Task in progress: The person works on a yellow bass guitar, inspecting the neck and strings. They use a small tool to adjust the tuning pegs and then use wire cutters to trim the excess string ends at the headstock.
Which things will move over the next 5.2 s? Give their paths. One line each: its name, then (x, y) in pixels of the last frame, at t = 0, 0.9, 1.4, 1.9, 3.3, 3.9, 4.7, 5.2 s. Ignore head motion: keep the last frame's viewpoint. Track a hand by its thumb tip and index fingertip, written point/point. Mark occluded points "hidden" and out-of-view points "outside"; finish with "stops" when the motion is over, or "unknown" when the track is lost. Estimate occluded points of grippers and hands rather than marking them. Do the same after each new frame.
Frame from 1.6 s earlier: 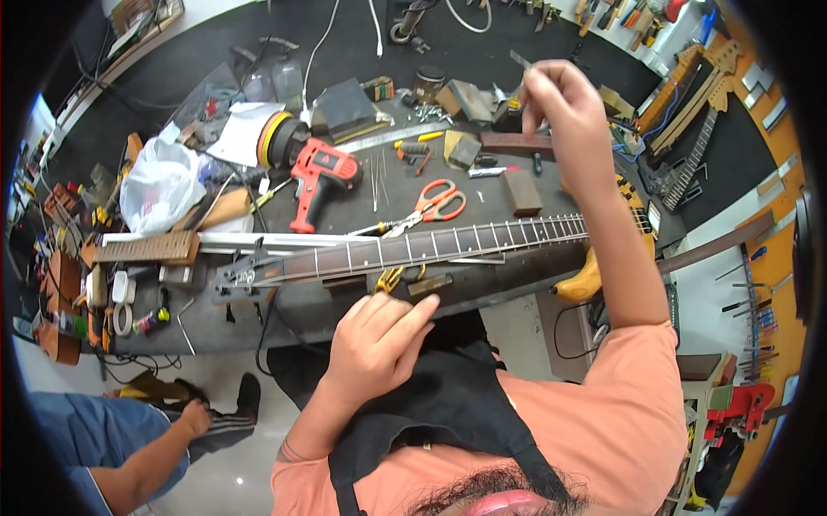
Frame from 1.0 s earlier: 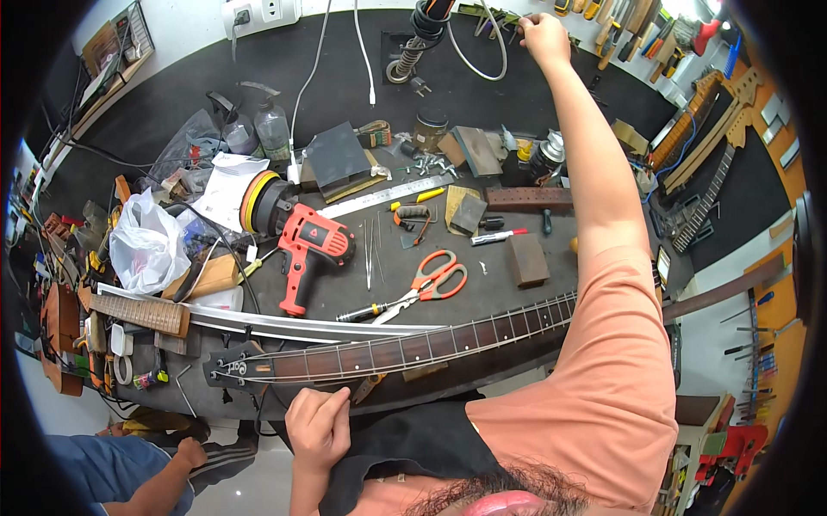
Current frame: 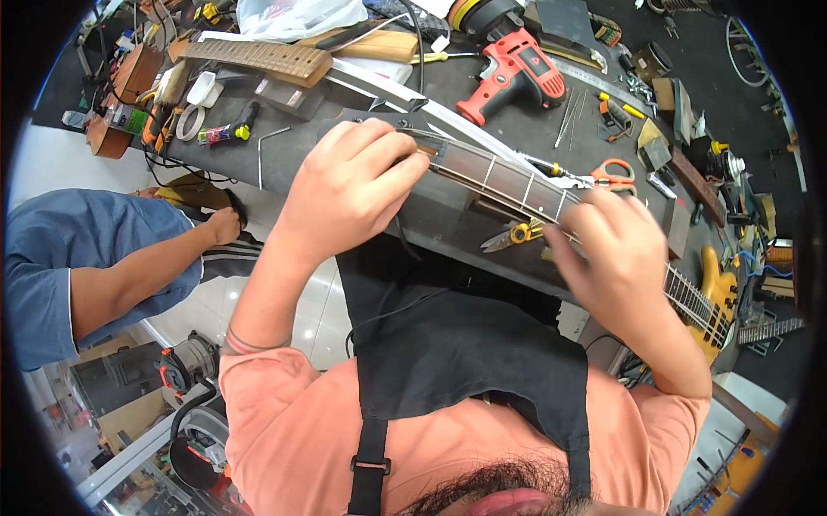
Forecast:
left hand: (409, 176)/(430, 158) (410, 173)/(417, 161) (422, 155)/(414, 147) (404, 126)/(410, 115) (315, 182)/(317, 187) (355, 179)/(334, 194) (336, 182)/(343, 198) (359, 188)/(343, 194)
right hand: (563, 226)/(580, 227) (472, 175)/(483, 165) (477, 125)/(499, 121) (485, 145)/(492, 135) (653, 229)/(669, 253) (668, 311)/(678, 320) (671, 313)/(681, 327) (675, 313)/(683, 325)

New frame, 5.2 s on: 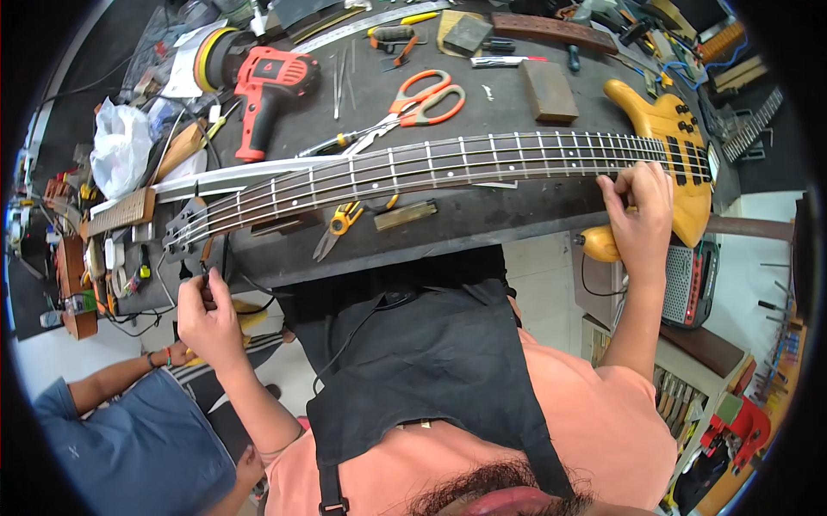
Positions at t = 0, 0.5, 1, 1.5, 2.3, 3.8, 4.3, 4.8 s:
left hand: (209, 274)/(206, 284) (192, 276)/(195, 281) (186, 275)/(196, 276) (183, 272)/(193, 278) (184, 272)/(198, 277) (152, 331)/(149, 329) (127, 291)/(124, 283) (271, 234)/(230, 169)
right hand: (607, 180)/(625, 186) (618, 173)/(623, 157) (618, 171)/(627, 167) (620, 170)/(627, 157) (620, 168)/(627, 150) (589, 119)/(602, 130) (586, 169)/(608, 182) (625, 154)/(626, 107)

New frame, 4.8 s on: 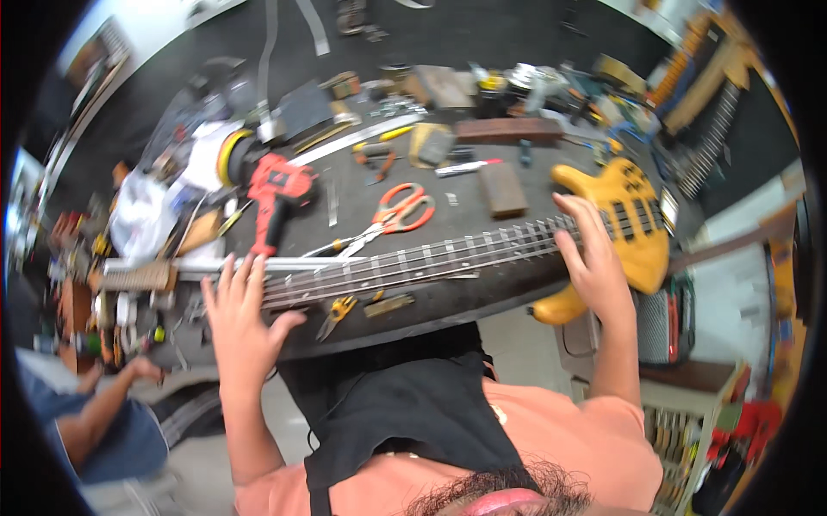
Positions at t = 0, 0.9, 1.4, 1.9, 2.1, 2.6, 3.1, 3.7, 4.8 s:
paintbrush with yellow and black handle: (102, 312) (102, 312) (102, 312) (102, 312) (109, 300) (94, 314) (115, 310) (163, 349) (149, 344)
left hand: (286, 314)/(256, 258) (150, 397)/(135, 373) (92, 400)/(81, 390) (104, 293)/(93, 310) (115, 288)/(104, 306) (96, 299)/(98, 298) (111, 316)/(112, 298) (190, 345)/(172, 331) (161, 338)/(147, 328)
right hand: (564, 237)/(563, 198) (528, 256)/(511, 224) (432, 337)/(445, 336) (437, 315)/(457, 322) (451, 313)/(469, 325) (422, 323)/(440, 335) (412, 331)/(435, 341) (390, 288)/(378, 248) (394, 286)/(378, 243)

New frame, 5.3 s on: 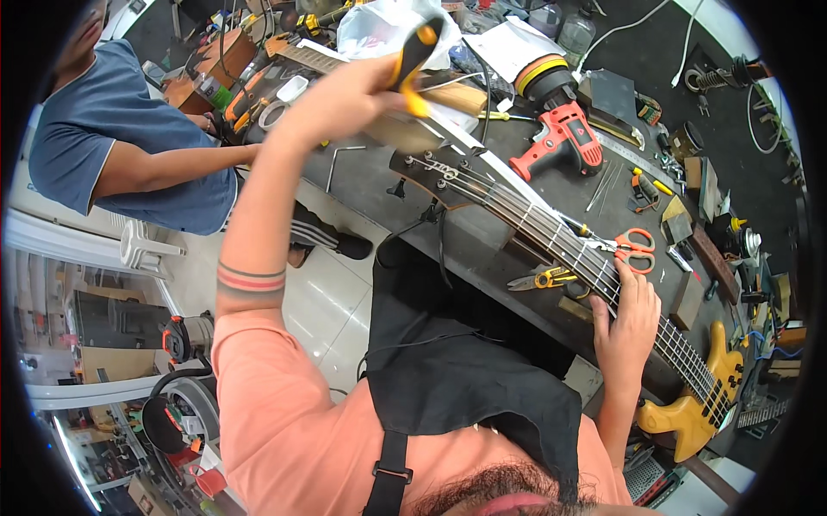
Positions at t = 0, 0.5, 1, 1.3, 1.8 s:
paintbrush with yellow and black handle: (408, 80) (419, 61) (342, 101) (339, 104) (441, 96)
left hand: (406, 97)/(410, 80) (434, 90)/(438, 71) (345, 117)/(339, 103) (352, 118)/(345, 103) (447, 130)/(453, 99)

